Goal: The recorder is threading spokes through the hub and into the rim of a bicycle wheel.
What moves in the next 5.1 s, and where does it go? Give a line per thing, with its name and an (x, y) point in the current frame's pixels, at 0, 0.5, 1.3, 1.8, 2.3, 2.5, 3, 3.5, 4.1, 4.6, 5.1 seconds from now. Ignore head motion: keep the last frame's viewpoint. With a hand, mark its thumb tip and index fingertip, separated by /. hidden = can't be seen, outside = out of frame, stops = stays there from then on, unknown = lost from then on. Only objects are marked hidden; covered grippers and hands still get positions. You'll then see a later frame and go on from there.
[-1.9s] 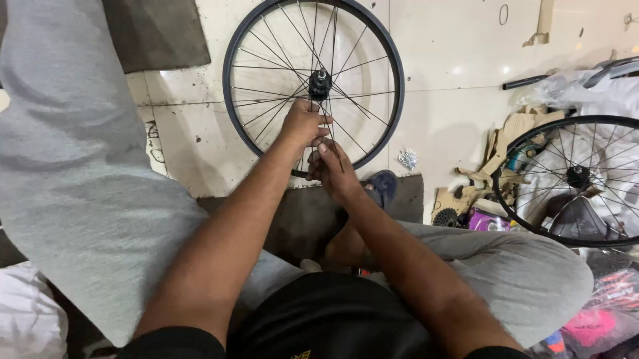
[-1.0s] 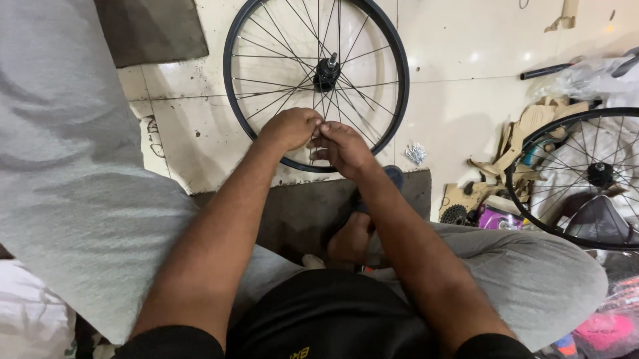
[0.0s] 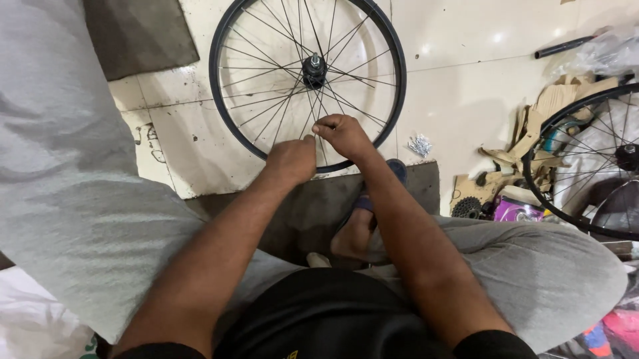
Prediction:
black spoked bicycle wheel: (312, 74) (275, 102) (296, 80) (297, 83) (299, 79) (302, 79) (299, 81) (301, 79) (299, 77) (300, 78) (313, 69)
left hand: (306, 156)/(306, 146) (332, 157)/(326, 158) (370, 102)/(371, 109) (372, 102)/(370, 108) (376, 98)/(374, 103) (379, 94)/(374, 99) (379, 96)/(376, 100) (381, 94)/(378, 97) (380, 93)/(378, 96) (381, 95)/(377, 98) (391, 106)/(391, 97)
right hand: (314, 128)/(317, 127) (315, 142)/(317, 138) (407, 144)/(410, 143) (407, 145)/(409, 146) (413, 124)/(413, 122) (412, 115)/(408, 112) (400, 109)/(401, 108) (401, 106)/(402, 107) (400, 105)/(402, 105) (399, 104)/(402, 93) (398, 115)/(393, 107)

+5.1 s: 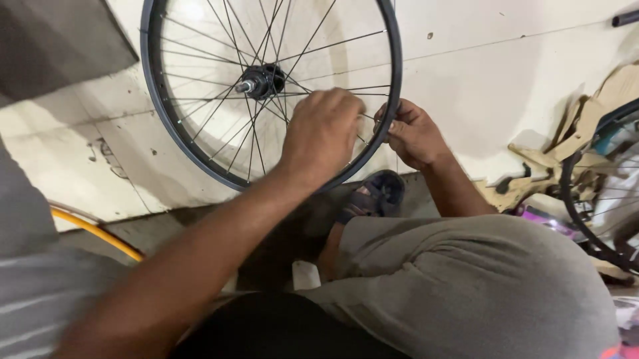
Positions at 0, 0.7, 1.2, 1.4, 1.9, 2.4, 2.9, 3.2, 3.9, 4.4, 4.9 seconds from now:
black spoked bicycle wheel: (266, 79) (272, 79) (274, 76) (274, 76) (277, 75) (277, 77) (272, 80) (263, 89) (266, 93) (270, 91) (277, 90)
left hand: (361, 123)/(360, 111) (376, 126)/(370, 121) (378, 125)/(370, 123) (377, 121)/(374, 121) (378, 125)/(377, 116) (376, 126)/(374, 124) (377, 124)/(379, 121) (347, 109)/(339, 110) (337, 117)/(338, 107) (342, 110)/(342, 106) (347, 109)/(346, 106)
right hand: (389, 122)/(385, 111) (390, 120)/(384, 114) (391, 118)/(386, 113) (394, 118)/(386, 114) (394, 120)/(386, 116) (392, 122)/(386, 118) (399, 123)/(393, 120) (436, 120)/(437, 116) (417, 145)/(423, 146) (428, 117)/(421, 111) (405, 104)/(402, 104)

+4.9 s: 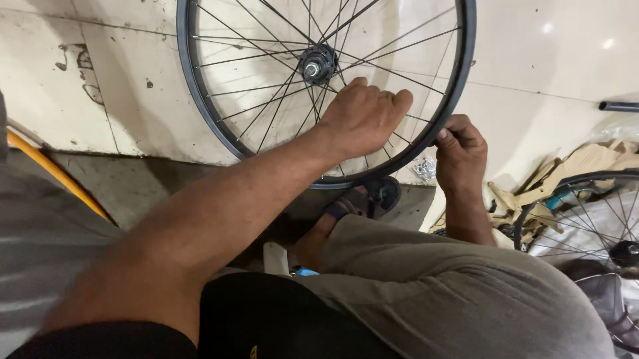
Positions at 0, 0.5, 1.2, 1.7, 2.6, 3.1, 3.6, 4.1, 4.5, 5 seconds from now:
left hand: (389, 112)/(389, 108) (392, 110)/(391, 110) (396, 112)/(395, 107) (395, 113)/(395, 104) (422, 134)/(409, 129) (419, 133)/(412, 128) (421, 128)/(409, 128) (417, 134)/(413, 127) (419, 133)/(411, 131) (418, 139)/(413, 130)
right hand: (439, 128)/(437, 127) (440, 125)/(442, 126) (441, 124)/(442, 123) (441, 122)/(441, 121) (427, 131)/(425, 126) (428, 129)/(435, 121) (428, 128)/(433, 121) (426, 130)/(432, 123) stops

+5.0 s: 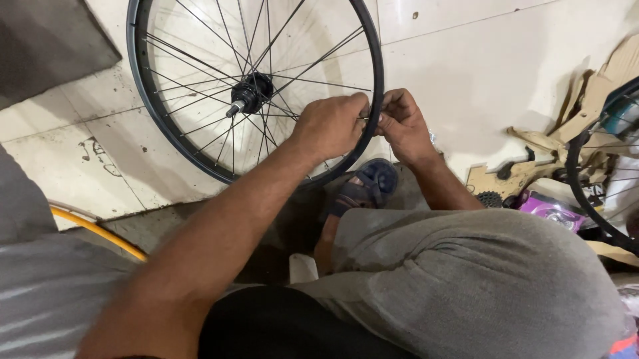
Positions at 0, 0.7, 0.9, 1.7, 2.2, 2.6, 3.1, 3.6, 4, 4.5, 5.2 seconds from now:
black spoked bicycle wheel: (254, 89) (243, 87) (235, 81) (220, 72) (250, 73) (237, 83) (235, 84) (240, 81) (237, 82) (247, 73) (253, 74)
left hand: (364, 123)/(358, 116) (325, 172)/(324, 166) (272, 195)/(273, 184) (222, 158)/(223, 136) (249, 114)/(262, 116) (247, 115)/(257, 118) (247, 117)/(253, 125) (251, 119)/(255, 126) (251, 119)/(254, 125) (247, 106)/(254, 107) (257, 114)/(262, 116)
right hand: (376, 113)/(381, 103) (474, 72)/(480, 60) (596, 36)/(597, 32) (282, 100)/(284, 76) (248, 164)/(255, 157) (263, 106)/(271, 95) (268, 98)/(280, 92) (310, 79)/(310, 62) (284, 57)/(290, 51) (262, 49)/(261, 45) (303, 70)/(296, 49)

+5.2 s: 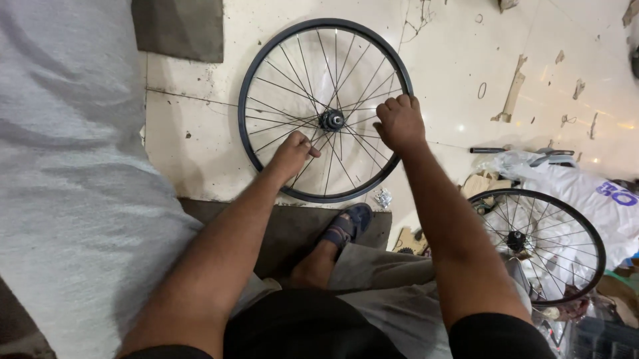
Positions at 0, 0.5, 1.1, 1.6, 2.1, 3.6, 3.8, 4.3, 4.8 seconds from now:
left hand: (308, 142)/(309, 145) (322, 150)/(314, 143) (318, 144)/(320, 147) (317, 144)/(318, 151) (319, 144)/(317, 154) (319, 143)/(315, 149) (317, 141)/(313, 147) (317, 139)/(313, 145) (321, 135)/(319, 136)
right hand: (375, 130)/(380, 118) (370, 105)/(380, 108) (375, 127)/(387, 127) (328, 139)/(342, 129) (350, 142)/(357, 145) (344, 149)/(349, 160) (342, 154)/(341, 165) (364, 151)/(369, 162) (398, 129)/(401, 111)

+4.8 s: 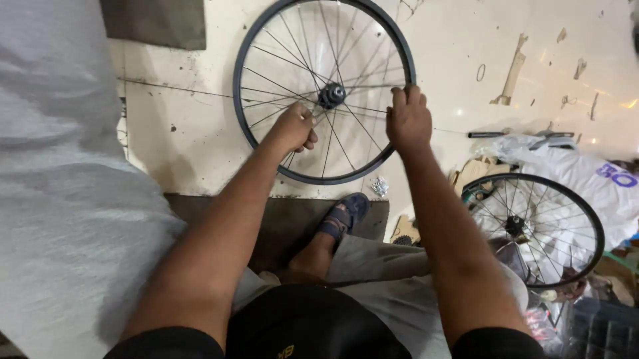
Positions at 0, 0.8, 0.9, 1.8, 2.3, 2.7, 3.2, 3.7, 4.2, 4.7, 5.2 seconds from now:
black spoked bicycle wheel: (329, 93) (342, 92) (341, 91) (344, 78) (337, 78) (333, 81) (308, 85) (301, 89) (285, 92) (302, 83) (348, 120)
left hand: (313, 118)/(311, 119) (337, 133)/(340, 122) (331, 128)/(333, 119) (295, 146)/(296, 148) (318, 151)/(311, 148) (326, 154)/(317, 146) (333, 157)/(326, 159) (335, 157)/(331, 160) (331, 152)/(327, 156) (346, 139)/(341, 139) (366, 159)/(361, 165)
right hand: (392, 110)/(394, 91) (359, 138)/(340, 137) (371, 135)/(340, 131) (334, 120)/(328, 127) (325, 126)/(327, 134) (369, 131)/(382, 121) (393, 109)/(396, 99) (385, 87)/(389, 77) (445, 150)/(443, 144) (363, 175)/(365, 173) (523, 166)/(524, 165)

